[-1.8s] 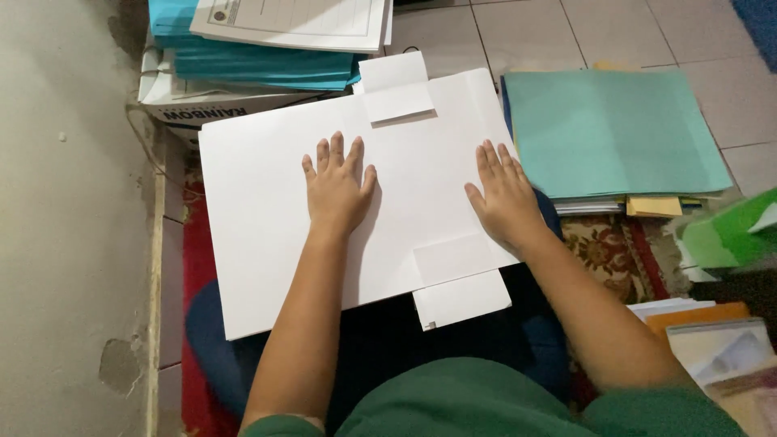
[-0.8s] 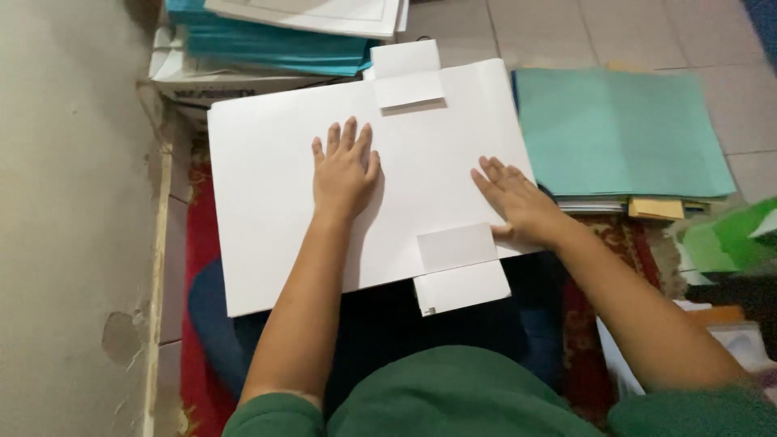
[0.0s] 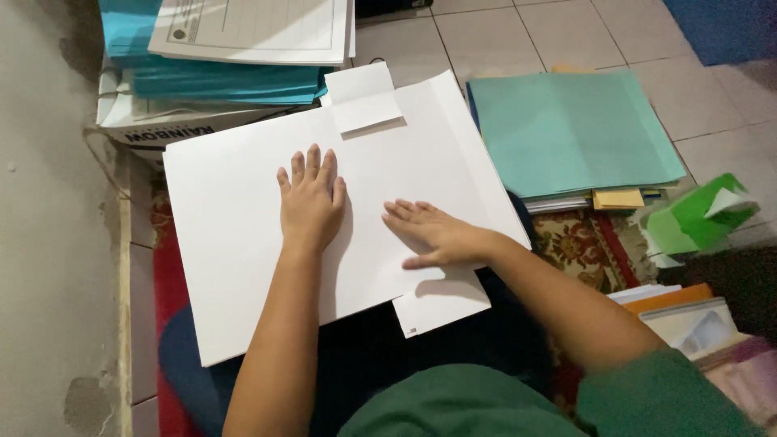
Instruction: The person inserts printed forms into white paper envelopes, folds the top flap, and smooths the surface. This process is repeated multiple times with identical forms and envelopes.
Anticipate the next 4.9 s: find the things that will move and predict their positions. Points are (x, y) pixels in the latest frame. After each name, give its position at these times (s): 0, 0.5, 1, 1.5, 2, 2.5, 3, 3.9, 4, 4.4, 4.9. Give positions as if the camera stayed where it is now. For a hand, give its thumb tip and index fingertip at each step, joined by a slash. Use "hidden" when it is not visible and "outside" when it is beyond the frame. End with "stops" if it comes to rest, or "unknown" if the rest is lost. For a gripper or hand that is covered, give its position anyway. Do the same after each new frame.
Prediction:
white paper folder with flaps: (344, 214) (344, 204) (361, 202) (345, 207) stops
white printed paper folder: (251, 24) (251, 24) (251, 24) (251, 24) (251, 24) (251, 24) (251, 24) (251, 24) (251, 24) (251, 24) (277, 46)
left hand: (338, 180)/(331, 154) (335, 184)/(332, 157) (332, 182)/(330, 155) (330, 180)/(327, 154) (335, 184)/(333, 155) (333, 182)/(334, 153) (344, 197)/(338, 164) (332, 150)/(311, 124) (331, 157)/(312, 131) (310, 151)/(315, 145) (308, 155)/(311, 147)
right hand: (396, 271)/(382, 215) (351, 127)/(356, 93) (317, 116)/(328, 107) (398, 107)/(411, 83) (445, 213)/(452, 170) (393, 105)/(406, 74) (392, 156)/(402, 125) (395, 152)/(403, 120) (395, 152)/(404, 122) (387, 149)/(389, 135) (348, 73)/(343, 50)

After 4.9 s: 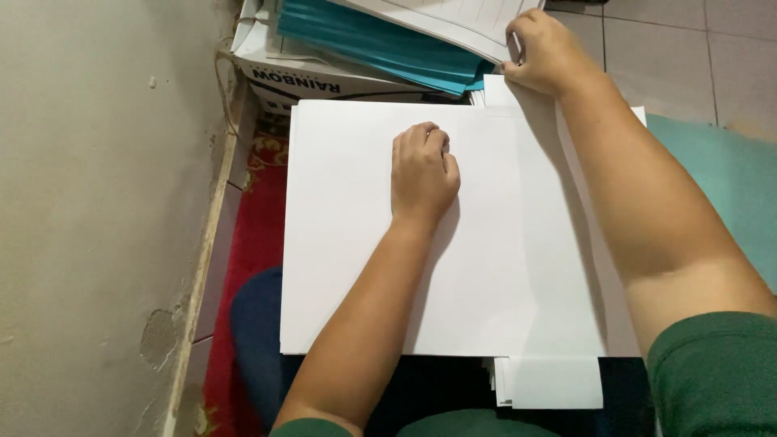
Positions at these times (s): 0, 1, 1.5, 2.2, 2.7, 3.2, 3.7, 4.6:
white printed paper folder: (455, 19) (448, 24) (449, 23) (447, 26) (444, 30) (490, 112) (561, 242) (573, 251)
left hand: (440, 154)/(446, 146) (438, 157)/(444, 148) (441, 157)/(446, 149) (441, 155)/(447, 147) (440, 156)/(446, 147) (448, 136)/(452, 121) (509, 289)/(514, 254) (481, 254)/(471, 196)
right hand: (504, 67)/(509, 38) (511, 61)/(531, 26) (472, 57)/(489, 39) (473, 62)/(486, 44) (478, 67)/(486, 35) unknown

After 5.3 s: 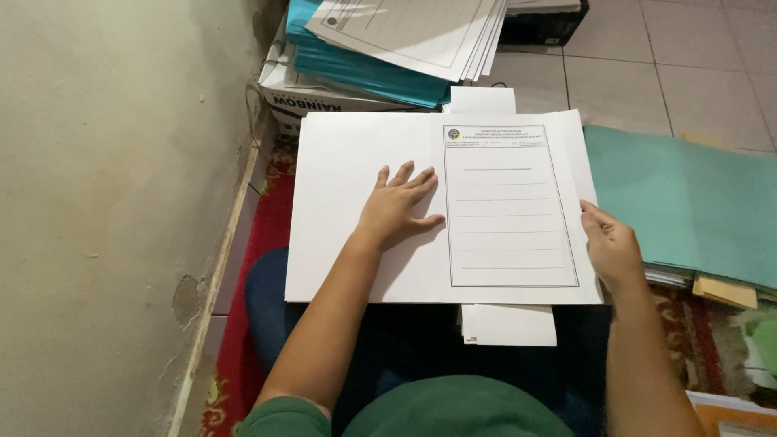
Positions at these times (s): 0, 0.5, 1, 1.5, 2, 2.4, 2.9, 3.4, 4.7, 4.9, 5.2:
white printed paper folder: (510, 206) (519, 195) (441, 208) (449, 216) (435, 216) stops
left hand: (442, 220)/(436, 177) (437, 210)/(439, 180) (292, 199)/(310, 169) (444, 188)/(443, 164) (445, 189)/(454, 166) (448, 189)/(455, 166) (450, 189)/(453, 165) (447, 183)/(443, 159) (450, 182)/(442, 157) (447, 181)/(441, 156) (445, 178)/(441, 155)
right hand: (587, 216)/(580, 204) (602, 226)/(587, 223) (425, 258)/(429, 215) (424, 252)/(437, 214) (470, 223)/(493, 196) (530, 240)/(555, 210) (521, 145)/(539, 124) (532, 220)/(551, 192) (524, 187)/(543, 163) (517, 153)/(533, 133) (507, 192)/(513, 159)

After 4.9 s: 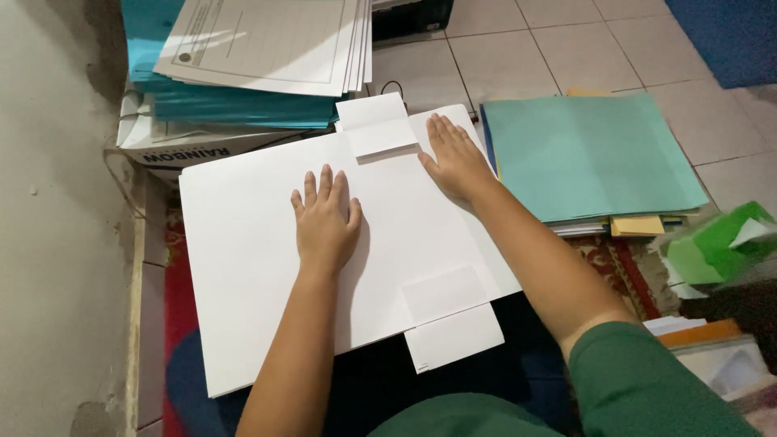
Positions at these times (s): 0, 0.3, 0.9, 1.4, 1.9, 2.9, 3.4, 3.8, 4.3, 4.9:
white printed paper folder: (348, 243) (348, 243) (359, 242) (360, 240) (353, 242) (363, 229) stops
left hand: (354, 201)/(342, 176) (351, 198)/(341, 174) (347, 199)/(340, 175) (354, 198)/(343, 171) (350, 202)/(339, 177) (351, 196)/(340, 169) (353, 198)/(344, 172) (347, 197)/(342, 171) (359, 206)/(347, 179) (366, 160)/(349, 136)
right hand: (417, 152)/(429, 126) (418, 195)/(416, 159) (450, 330)/(426, 246) (395, 344)/(370, 279) (354, 175)/(366, 136) (382, 141)/(391, 107) (455, 229)/(469, 191) (417, 125)/(432, 102) (422, 180)/(442, 151) (423, 179)/(445, 149)

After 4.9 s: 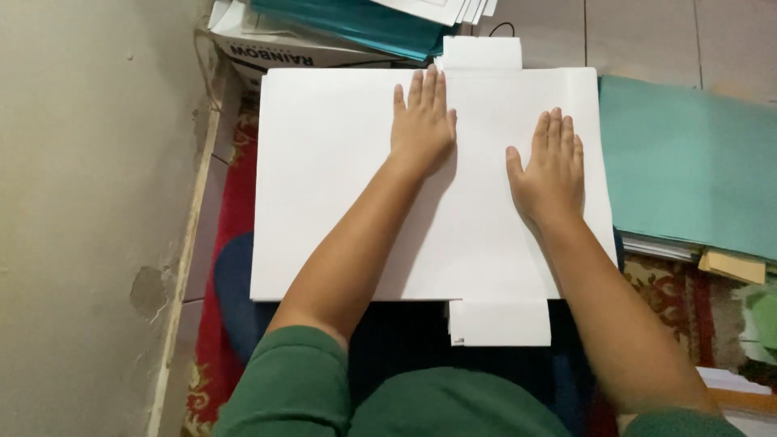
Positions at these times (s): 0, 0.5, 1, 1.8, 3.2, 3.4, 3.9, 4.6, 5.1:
white printed paper folder: (419, 7) (419, 7) (419, 7) (419, 7) outside outside outside (392, 62) (496, 166)
left hand: (452, 110)/(440, 77) (446, 167)/(435, 131) (436, 141)/(432, 110) (385, 72)/(364, 39) (386, 67)/(397, 47) (387, 67)/(395, 47) (394, 75)/(408, 54) (387, 105)/(382, 95) (426, 206)/(428, 173)
right hand: (510, 148)/(544, 120) (512, 145)/(546, 117) (511, 150)/(543, 119) (438, 20)/outside (434, 33)/(444, 14) (437, 32)/(448, 11) (430, 28)/outside (420, 194)/(413, 157) (563, 239)/(575, 199)

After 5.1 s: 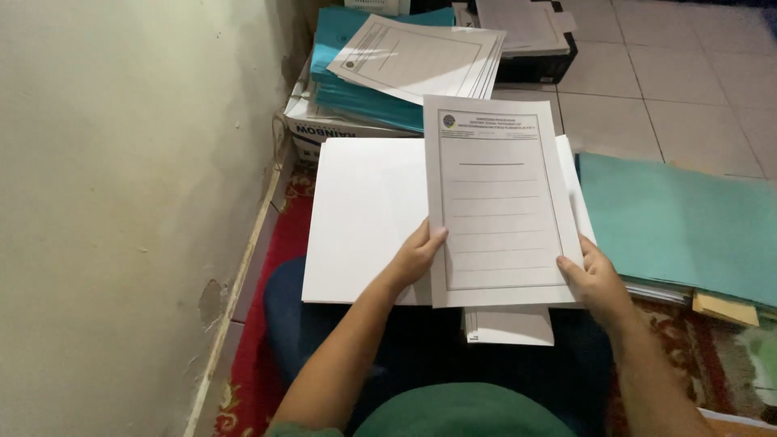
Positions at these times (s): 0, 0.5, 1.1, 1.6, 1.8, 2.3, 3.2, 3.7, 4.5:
white printed paper folder: (500, 200) (511, 217) (508, 220) (508, 219) (506, 207) (443, 221) (451, 225) stops
left hand: (448, 227)/(449, 207) (446, 237)/(443, 200) (444, 242)/(441, 201) (442, 238)/(442, 201) (440, 234)/(442, 200) (263, 203)/(309, 175) (452, 203)/(459, 184) (459, 208)/(463, 187) (456, 200)/(460, 180)
right hand: (558, 257)/(565, 228) (567, 262)/(575, 234) (568, 267)/(581, 242) (601, 218)/(564, 213) (502, 207)/(490, 201) (424, 261)/(428, 231) (485, 239)/(507, 215) (527, 214)/(548, 192) (536, 278)/(538, 227)

